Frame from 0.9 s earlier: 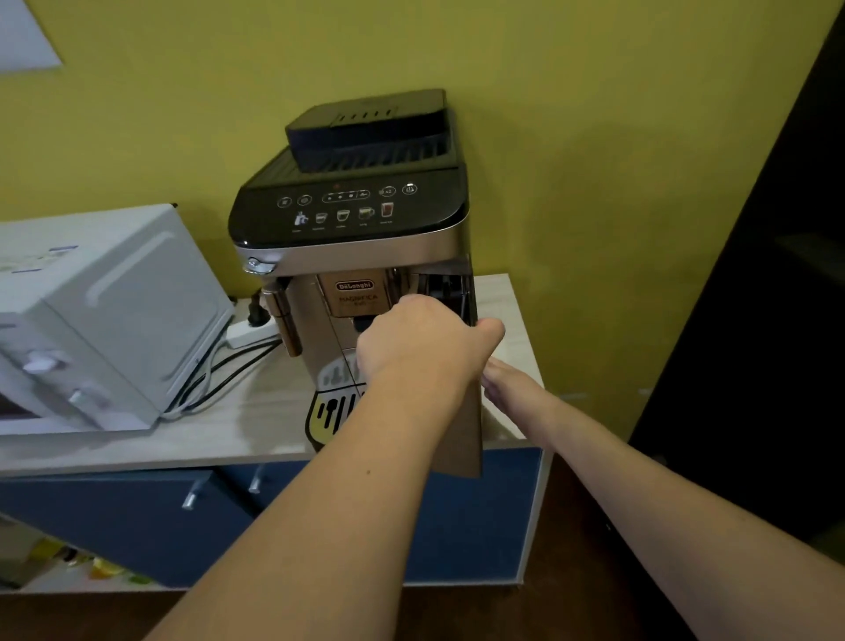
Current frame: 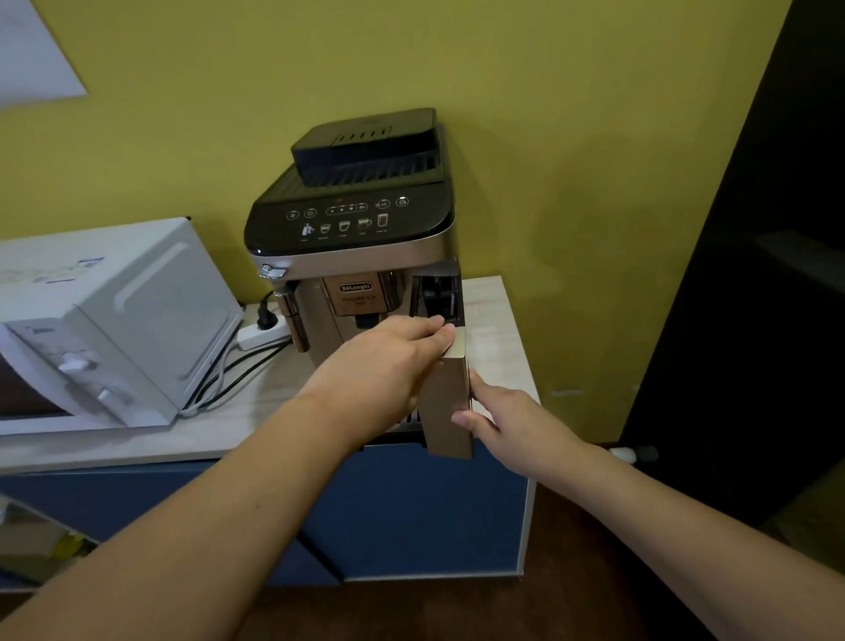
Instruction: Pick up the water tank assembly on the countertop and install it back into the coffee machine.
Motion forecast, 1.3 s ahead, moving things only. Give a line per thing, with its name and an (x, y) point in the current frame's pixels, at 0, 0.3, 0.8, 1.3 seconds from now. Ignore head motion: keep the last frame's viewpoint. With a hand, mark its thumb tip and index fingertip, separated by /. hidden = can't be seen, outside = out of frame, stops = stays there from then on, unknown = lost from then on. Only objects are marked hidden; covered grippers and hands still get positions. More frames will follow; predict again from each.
water tank with silver front panel: (445, 377) (445, 362) (443, 328) (443, 324)
left hand: (432, 360)/(453, 316) (429, 330)/(447, 294) (427, 346)/(440, 292) (428, 336)/(442, 285)
right hand: (450, 406)/(456, 360) (451, 375)/(456, 340) (450, 329)/(457, 306) (452, 326)/(455, 302)

